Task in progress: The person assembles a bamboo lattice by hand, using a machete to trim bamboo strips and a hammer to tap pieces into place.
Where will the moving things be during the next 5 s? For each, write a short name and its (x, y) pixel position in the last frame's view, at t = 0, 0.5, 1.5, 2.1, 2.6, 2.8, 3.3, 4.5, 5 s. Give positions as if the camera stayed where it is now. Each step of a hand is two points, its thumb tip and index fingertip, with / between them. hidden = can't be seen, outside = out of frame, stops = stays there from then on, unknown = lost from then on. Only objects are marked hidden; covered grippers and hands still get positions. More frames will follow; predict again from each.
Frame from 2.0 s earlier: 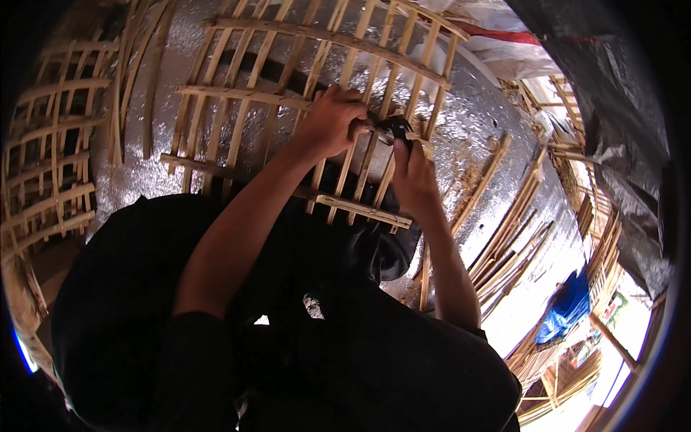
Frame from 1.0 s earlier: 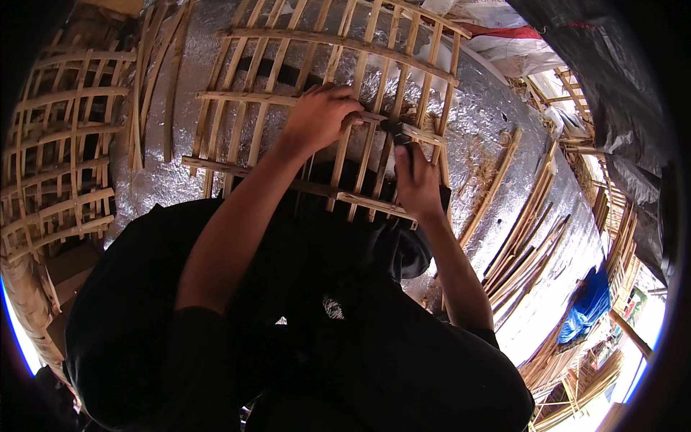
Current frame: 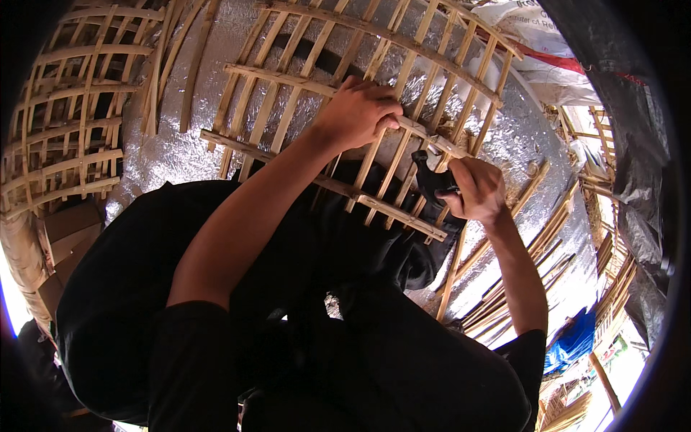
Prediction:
black claw hammer: (433, 180) (473, 122) (470, 147) (450, 125) (434, 117) (449, 107) (437, 107) (419, 134) (471, 169)
left hand: (394, 124)/(395, 115) (394, 126)/(394, 116) (393, 124)/(392, 116) (395, 127)/(389, 106) (394, 126)/(384, 104) (396, 126)/(385, 106) (397, 124)/(385, 105) (394, 126)/(383, 105) (333, 90)/(327, 54)
right hand: (434, 189)/(450, 160) (461, 144)/(470, 145) (435, 150)/(435, 154) (450, 138)/(449, 144) (426, 120)/(436, 125) (441, 118)/(448, 123) (442, 108)/(440, 129) (414, 147)/(428, 145) (446, 170)/(472, 176)

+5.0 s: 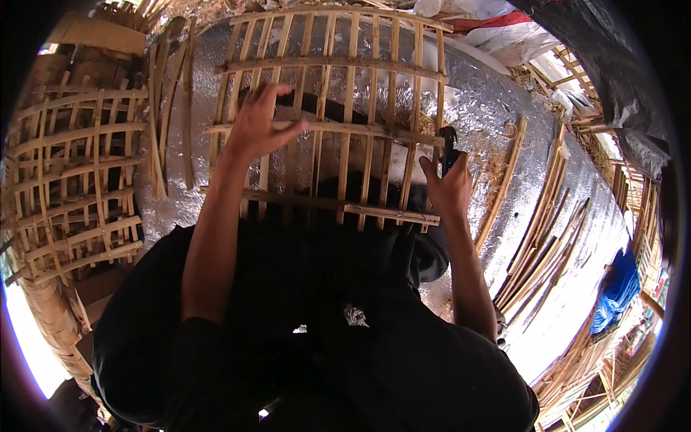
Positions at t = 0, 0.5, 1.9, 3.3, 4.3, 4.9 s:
black claw hammer: (448, 150) (465, 157) (409, 145) (398, 136) (436, 119) (430, 109)
left hand: (303, 121)/(288, 92) (316, 130)/(302, 119) (343, 127)/(321, 121) (344, 126)/(321, 122) stops
right hand: (425, 159)/(451, 157) (450, 168)/(466, 159) (410, 163)/(419, 136) (394, 149)/(410, 132) (427, 123)/(420, 134) (413, 118)/(415, 128)

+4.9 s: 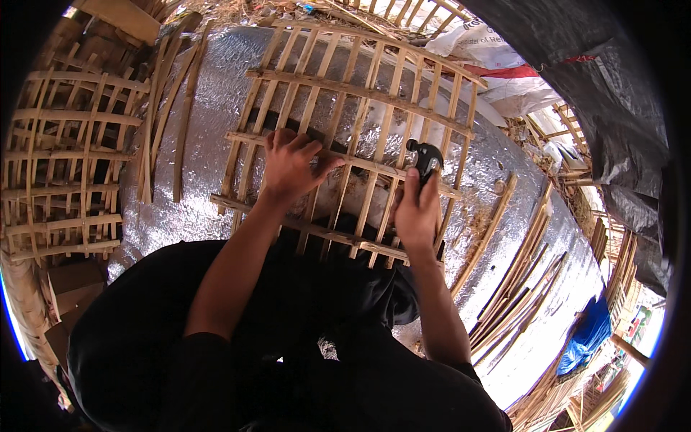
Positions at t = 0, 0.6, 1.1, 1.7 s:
black claw hammer: (426, 162) (417, 154) (389, 170) (389, 195)
right hand: (409, 169)/(408, 178) (400, 166)/(411, 168) (377, 194)/(392, 182) (381, 206)/(395, 190)

